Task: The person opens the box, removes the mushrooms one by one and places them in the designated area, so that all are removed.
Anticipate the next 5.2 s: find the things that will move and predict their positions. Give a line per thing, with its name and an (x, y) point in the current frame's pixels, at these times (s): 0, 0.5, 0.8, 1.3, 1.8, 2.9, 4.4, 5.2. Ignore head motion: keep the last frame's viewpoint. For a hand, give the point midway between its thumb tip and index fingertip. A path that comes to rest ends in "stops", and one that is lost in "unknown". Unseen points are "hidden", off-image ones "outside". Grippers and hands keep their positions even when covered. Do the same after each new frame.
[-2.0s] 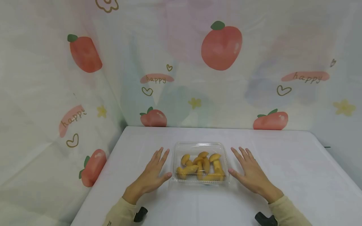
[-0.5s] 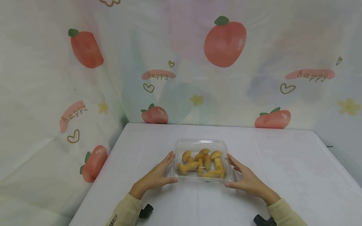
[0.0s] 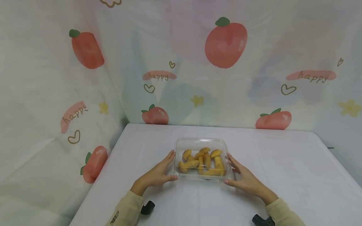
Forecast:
left hand: (183, 164) (183, 163) (182, 163) (182, 162) (183, 162) (182, 163) (181, 165) (179, 156)
right hand: (231, 166) (232, 165) (232, 165) (232, 165) (231, 164) (235, 164) (237, 165) (239, 158)

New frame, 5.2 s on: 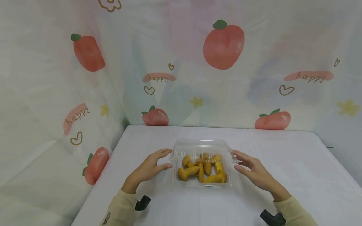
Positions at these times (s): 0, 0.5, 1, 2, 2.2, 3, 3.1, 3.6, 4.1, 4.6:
clear plastic clamshell box: (202, 163) (202, 163) (202, 159) stops
left hand: (179, 157) (178, 151) (177, 147) (181, 137) (181, 135) (182, 132) (182, 132) (182, 132) (183, 133) (183, 136)
right hand: (238, 158) (238, 153) (236, 148) (234, 138) (234, 137) (231, 137) (230, 136) (229, 135) (227, 136) (226, 138)

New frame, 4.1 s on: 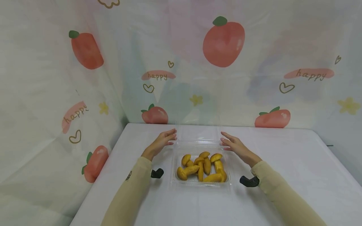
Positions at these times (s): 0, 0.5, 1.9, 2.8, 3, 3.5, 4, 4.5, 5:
left hand: (182, 131) (183, 134) (175, 139) (181, 151) (182, 155) (182, 159) stops
right hand: (227, 135) (226, 137) (231, 140) (229, 149) (230, 151) (230, 153) (225, 155) (217, 160) (209, 166)

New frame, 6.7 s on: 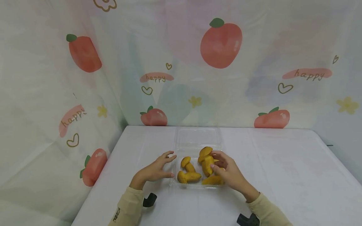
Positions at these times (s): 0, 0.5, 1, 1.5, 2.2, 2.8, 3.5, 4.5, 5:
yellow mushroom: (208, 160) (214, 155) (218, 153) (226, 151) (238, 147) (238, 152) (236, 158) stops
right hand: (216, 159) (225, 154) (226, 150) (233, 148) (244, 145) (245, 149) (243, 154) stops

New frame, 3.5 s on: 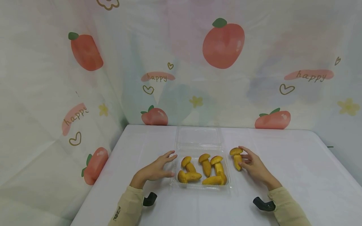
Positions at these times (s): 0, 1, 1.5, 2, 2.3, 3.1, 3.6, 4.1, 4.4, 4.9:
right hand: (244, 155) (244, 155) (245, 154) (246, 149) (241, 149) (220, 157) (205, 163) (195, 169) (193, 171) (193, 173)

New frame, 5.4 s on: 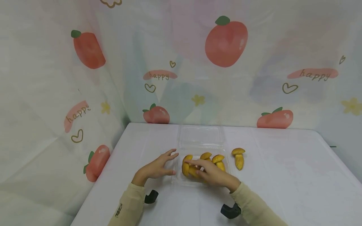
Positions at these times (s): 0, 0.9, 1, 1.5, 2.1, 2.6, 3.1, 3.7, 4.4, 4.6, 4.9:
yellow mushroom: (191, 170) (214, 159) (217, 158) (230, 152) (235, 150) (240, 148) (243, 149) (249, 151) (255, 156) (254, 158) (253, 159)
right hand: (197, 166) (220, 154) (223, 153) (236, 148) (241, 146) (247, 144) (251, 145) (256, 147) (263, 152) (263, 153) (261, 155)

